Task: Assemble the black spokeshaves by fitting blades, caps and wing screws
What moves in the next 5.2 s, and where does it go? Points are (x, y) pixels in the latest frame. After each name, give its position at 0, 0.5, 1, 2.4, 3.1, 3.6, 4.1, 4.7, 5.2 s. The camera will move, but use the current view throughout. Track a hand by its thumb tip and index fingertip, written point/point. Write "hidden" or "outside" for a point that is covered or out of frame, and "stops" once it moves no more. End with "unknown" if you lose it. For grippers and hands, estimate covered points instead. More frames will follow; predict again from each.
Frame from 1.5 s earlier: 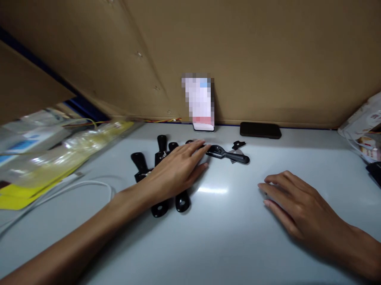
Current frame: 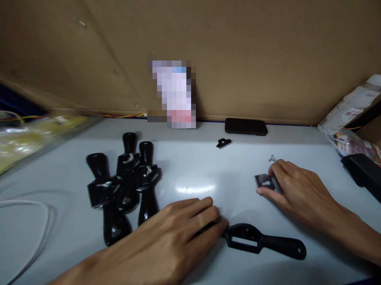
slotted steel blade: (264, 182) (263, 183) (247, 224) (247, 228) (247, 228) (247, 228) (247, 228) (247, 228) hidden
small black blade cap: (223, 142) (223, 142) (223, 142) (222, 143) (255, 188) (244, 235) stops
silver wing screw: (272, 158) (272, 158) (272, 158) (272, 158) (272, 158) (272, 158) (273, 158) (263, 196) (249, 224)
left hand: (213, 231)/(228, 226) (215, 235)/(228, 224) (216, 236)/(227, 226) (225, 240)/(230, 229) (221, 234)/(232, 227) (221, 233)/(232, 226) (218, 234)/(229, 227) (214, 232)/(228, 227) (212, 230)/(229, 228)
right hand: (261, 186)/(273, 179) (268, 185)/(269, 178) (244, 214)/(247, 223) (233, 149)/(226, 151) (252, 183)/(251, 191) (243, 220)/(248, 230) (274, 156)/(273, 152) (266, 187)/(260, 197) (257, 219)/(248, 230)

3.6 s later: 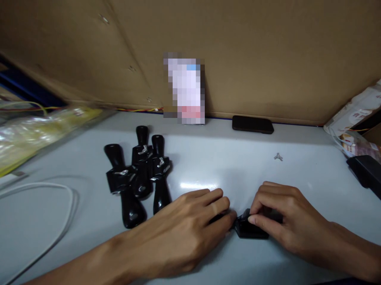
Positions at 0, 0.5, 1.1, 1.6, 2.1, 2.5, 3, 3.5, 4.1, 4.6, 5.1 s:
silver wing screw: (278, 157) (278, 156) (269, 191) (256, 217) (254, 216) (251, 214) (251, 212) (249, 215) (253, 218) stops
left hand: (230, 222)/(239, 218) (228, 222)/(237, 218) (224, 220)/(235, 218) (222, 219)/(237, 219) (219, 217)/(236, 219) (222, 219)/(236, 221) (219, 218)/(237, 220) (219, 219)/(237, 221) (222, 227)/(238, 225) stops
right hand: (250, 212)/(256, 222) (280, 155)/(279, 151) (273, 182)/(267, 191) (263, 212)/(255, 221) (259, 208)/(252, 221) (257, 218)/(251, 225) (249, 206)/(255, 219) (250, 212)/(246, 222) (255, 210)/(262, 229) (252, 220)/(245, 226) (252, 216)/(257, 217)

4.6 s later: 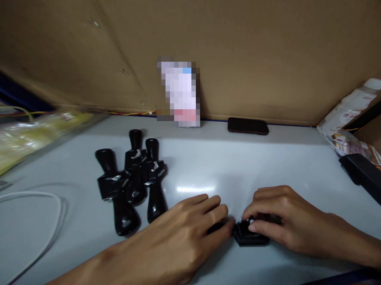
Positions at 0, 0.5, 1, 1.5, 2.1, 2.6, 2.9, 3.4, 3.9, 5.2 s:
black spokeshave body: (251, 233) (251, 232) (252, 230) (252, 231) (252, 231) (251, 231) (252, 231) (252, 230) (252, 230) (244, 217)
silver wing screw: (250, 222) (249, 219) (248, 218) (249, 221) (248, 219) (248, 218) (251, 219) (252, 220) (251, 220) (244, 209)
left hand: (220, 230)/(235, 225) (221, 230)/(234, 226) (219, 231)/(234, 227) (220, 228)/(234, 227) (218, 230)/(234, 227) (217, 232)/(232, 229) (216, 234)/(231, 233) (219, 231)/(234, 225) (222, 232)/(235, 227) (221, 216)/(233, 206)
right hand: (248, 221)/(241, 228) (247, 217)/(253, 218) (258, 216)/(258, 234) (258, 222)/(245, 230) (251, 210)/(253, 222) (248, 214)/(246, 224) (253, 213)/(260, 227) (258, 223)/(270, 243) (254, 220)/(262, 232) (261, 216)/(250, 213)

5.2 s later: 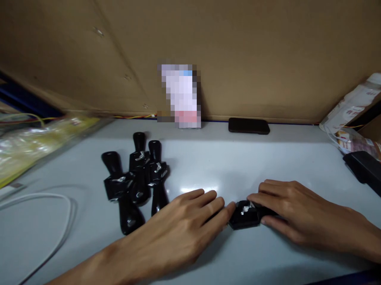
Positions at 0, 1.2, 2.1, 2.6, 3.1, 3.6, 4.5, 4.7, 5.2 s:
black spokeshave body: (245, 216) (243, 216) (243, 215) (243, 215) (244, 214) (242, 218) (244, 213) (244, 210) (236, 218)
left hand: (223, 216)/(234, 206) (222, 215)/(229, 215) (222, 215)/(229, 213) (221, 215)/(229, 215) (219, 215)/(228, 215) (223, 218)/(227, 218) (218, 213)/(228, 212) (228, 216)/(226, 210) (234, 230)/(220, 224)
right hand: (263, 215)/(252, 213) (264, 215)/(242, 210) (261, 213)/(253, 220) (257, 219)/(244, 217) (258, 210)/(238, 205) (249, 216)/(237, 211) (254, 215)/(253, 202) (265, 211)/(256, 204) (255, 219)/(248, 218)

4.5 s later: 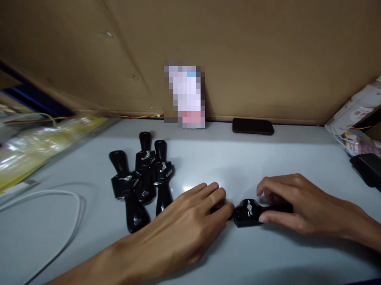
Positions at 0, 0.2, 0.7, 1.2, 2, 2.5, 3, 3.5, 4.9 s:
black spokeshave body: (249, 215) (249, 212) (240, 220) (241, 221) (248, 222) (251, 221) stops
left hand: (222, 214)/(232, 213) (233, 217)/(230, 211) (240, 232)/(224, 225) (237, 230)/(225, 227) (237, 226)/(233, 219) (237, 228)/(230, 222) (236, 227)/(229, 223) (236, 227)/(229, 227) (235, 224)/(227, 228)
right hand: (259, 217)/(257, 204) (270, 213)/(261, 206) (260, 221)/(253, 219) (260, 221)/(253, 221) (260, 213)/(254, 225) (273, 207)/(250, 213) (269, 206)/(251, 217) (268, 205)/(253, 213) (251, 214)/(246, 210)

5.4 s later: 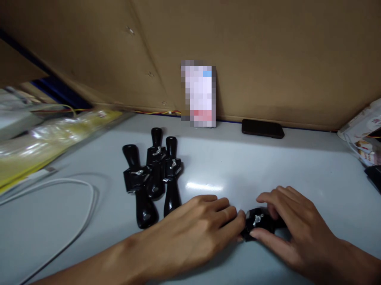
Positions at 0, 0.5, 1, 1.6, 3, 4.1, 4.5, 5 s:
assembled black spokeshave: (172, 168) (172, 168) (172, 168) (172, 168) (172, 168) (173, 172) (228, 206) (256, 224)
black spokeshave body: (258, 226) (257, 226) (257, 226) (257, 226) (254, 218) (258, 211) (274, 172) (283, 174)
slotted steel blade: hidden hidden hidden (250, 217) (253, 215) (253, 173) stops
small black blade cap: (258, 222) (258, 222) (258, 222) (258, 224) (269, 155) stops
silver wing screw: (257, 219) (259, 218) (256, 222) (249, 256) (255, 243) (255, 162) stops
left hand: (242, 230)/(237, 230) (243, 231)/(235, 231) (243, 230)/(237, 230) (243, 231)/(233, 234) (240, 221)/(237, 218) (190, 161)/(175, 168) (218, 188)/(231, 180) (232, 214)/(243, 200)
right hand: (259, 220)/(254, 212) (258, 218)/(254, 221) (258, 218)/(253, 225) (255, 227)/(252, 230) (263, 228)/(259, 245) (255, 218)/(242, 202) (273, 177)/(263, 167) (260, 219)/(262, 224)

